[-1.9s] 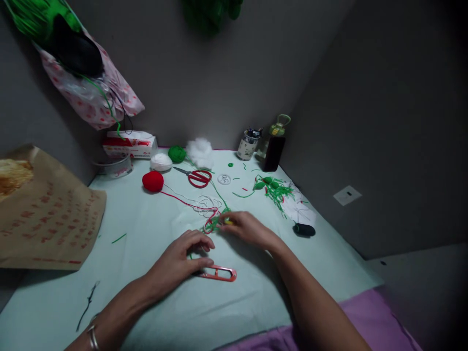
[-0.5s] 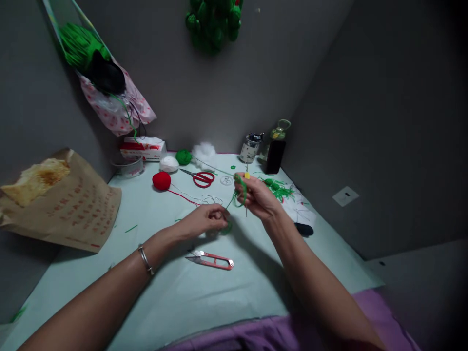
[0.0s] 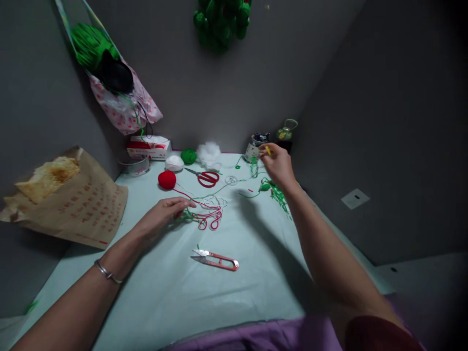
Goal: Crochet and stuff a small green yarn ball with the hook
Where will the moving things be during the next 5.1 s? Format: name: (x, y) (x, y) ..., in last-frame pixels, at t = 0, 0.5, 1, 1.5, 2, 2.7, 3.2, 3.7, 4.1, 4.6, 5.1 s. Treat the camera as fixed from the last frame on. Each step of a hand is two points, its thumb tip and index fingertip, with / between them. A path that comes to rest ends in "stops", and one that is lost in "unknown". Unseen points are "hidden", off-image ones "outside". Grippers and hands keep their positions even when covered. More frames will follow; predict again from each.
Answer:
yellow-handled crochet hook: (268, 151) (212, 201) (292, 191) (239, 212) (247, 200) (238, 211) (232, 215) (232, 215) (230, 218) (227, 218) (238, 210)
green yarn strand with crochet stitches: (238, 181) (196, 191) (219, 178) (228, 219) (217, 213) (212, 215) (210, 215) (215, 214) (208, 218) (210, 219) (217, 209)
left hand: (192, 200)/(195, 208) (186, 173)/(195, 176) (146, 167)/(151, 173) (222, 212)/(224, 206) (207, 208)/(202, 220) (204, 208)/(203, 217) (206, 209)/(208, 212) (212, 217)/(214, 212) (207, 209)/(202, 203) (210, 214)/(207, 208) (210, 213)/(205, 207)
right hand: (259, 149)/(263, 150) (196, 205)/(198, 213) (283, 187)/(280, 195) (229, 213)/(227, 224) (240, 198)/(237, 209) (223, 211)/(220, 222) (219, 224)/(221, 227) (216, 214)/(218, 224) (213, 218)/(213, 226) (211, 217)/(213, 231) (222, 210)/(226, 214)

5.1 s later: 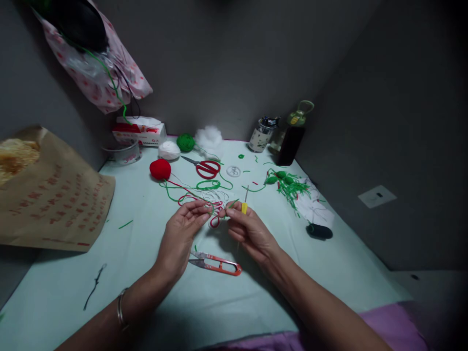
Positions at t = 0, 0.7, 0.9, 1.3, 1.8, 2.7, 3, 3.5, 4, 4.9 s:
yellow-handled crochet hook: (244, 210) (239, 215) (239, 214) (242, 214) (245, 209) (255, 222) (253, 208) (250, 209) (253, 213) (259, 219)
green yarn strand with crochet stitches: (218, 208) (213, 215) (219, 217) (220, 215) (222, 220) (215, 213) (216, 213) (215, 213) (215, 211) (212, 209)
left hand: (210, 212)/(204, 204) (207, 211)/(206, 213) (218, 222)/(216, 220) (221, 222)/(221, 224) (224, 224)/(218, 229) (214, 214)/(212, 218) (213, 214)/(210, 219) (212, 213)/(208, 217) (213, 213)/(209, 217) (209, 208)/(205, 212)
right hand: (225, 210)/(229, 213) (216, 218)/(219, 223) (217, 216)/(222, 221) (219, 216)/(224, 221) (231, 202)/(225, 216) (233, 220)/(229, 216) (235, 211)/(233, 209) (235, 214)/(232, 207) (235, 216)/(231, 211) (238, 221)/(233, 223)

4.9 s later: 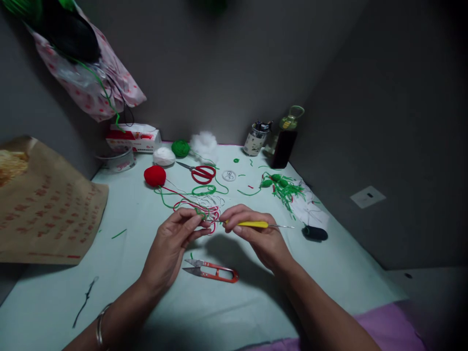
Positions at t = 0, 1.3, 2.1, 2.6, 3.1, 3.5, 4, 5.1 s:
yellow-handled crochet hook: (253, 224) (241, 218) (240, 220) (246, 211) (254, 237) (235, 279) (255, 217) (309, 294)
green yarn strand with crochet stitches: (205, 215) (199, 215) (206, 223) (208, 224) (207, 221) (210, 227) (215, 229) (260, 313)
left hand: (203, 215)/(199, 219) (200, 213)/(196, 218) (207, 221)/(204, 229) (207, 221)/(203, 227) (208, 222)/(205, 228) (210, 227)/(205, 237) (216, 228)/(212, 237) (195, 230)/(234, 274)
right hand: (232, 227)/(227, 229) (244, 223)/(234, 218) (222, 230)/(218, 227) (232, 215)/(228, 214) (228, 235)/(219, 231) (224, 253)/(204, 241) (238, 219)/(229, 225) (273, 288)/(265, 292)

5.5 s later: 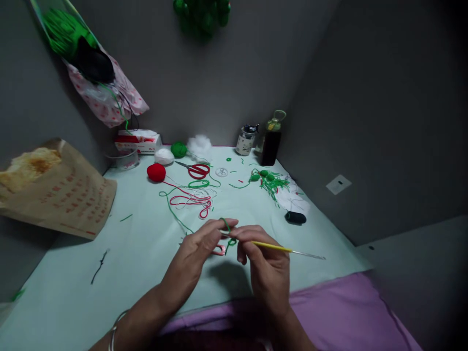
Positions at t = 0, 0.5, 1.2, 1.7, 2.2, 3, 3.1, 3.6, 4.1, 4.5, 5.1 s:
yellow-handled crochet hook: (271, 247) (232, 286) (259, 236) (261, 250) (264, 247) (252, 245) (254, 244) (257, 234) (255, 241) (259, 234) (256, 251)
green yarn strand with crochet stitches: (230, 238) (214, 238) (212, 241) (214, 244) (214, 242) (216, 243) (217, 242) (216, 245) (221, 245) stops
left hand: (222, 229)/(236, 225) (219, 237)/(218, 217) (215, 236)/(216, 219) (215, 237)/(216, 221) (217, 241)/(220, 226) (220, 244)/(222, 229) (221, 244)/(222, 229) (218, 244)/(223, 230) (221, 243)/(223, 229) (219, 242)/(222, 228) (225, 248)/(226, 232)
right hand: (245, 241)/(238, 241) (222, 253)/(212, 241) (236, 236)/(227, 237) (236, 249)/(224, 245) (239, 243)/(227, 243) (232, 240)/(224, 240) (231, 241)/(223, 241) (245, 233)/(238, 235) (236, 240)/(228, 240) (243, 238)/(234, 241) (235, 244)/(227, 244)

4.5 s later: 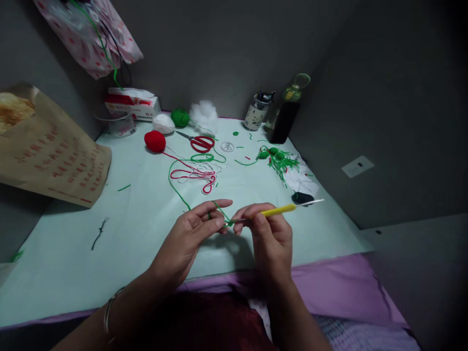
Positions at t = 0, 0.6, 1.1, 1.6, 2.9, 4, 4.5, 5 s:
yellow-handled crochet hook: (276, 211) (272, 228) (286, 219) (278, 240) (287, 226) (273, 224) (244, 266) (267, 246)
left hand: (228, 216)/(231, 202) (235, 223)/(235, 207) (228, 216)/(230, 203) (230, 218)/(228, 196) (231, 218)/(232, 199) (235, 220)/(236, 204) (230, 218)/(230, 198) (235, 219)/(234, 202)
right hand: (255, 214)/(246, 217) (247, 219)/(238, 219) (259, 216)/(250, 217) (245, 231)/(233, 223) (255, 224)/(244, 219) (251, 217)/(241, 216) (236, 236)/(225, 226) (238, 231)/(230, 221)

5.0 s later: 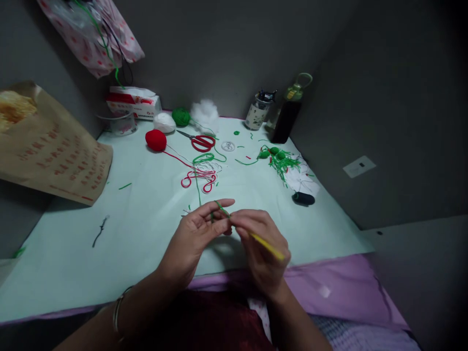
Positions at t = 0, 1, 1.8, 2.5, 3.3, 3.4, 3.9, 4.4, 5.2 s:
yellow-handled crochet hook: (266, 246) (272, 232) (281, 225) (278, 231) (275, 227) (276, 229) (284, 221) (279, 221) (269, 220)
right hand: (237, 230)/(229, 220) (246, 221)/(238, 220) (255, 222)/(243, 221) (248, 224)/(238, 221) (249, 221)/(240, 220) (249, 221)/(241, 220) (263, 218)/(253, 219) (256, 218)/(246, 218) (247, 216)/(240, 214)

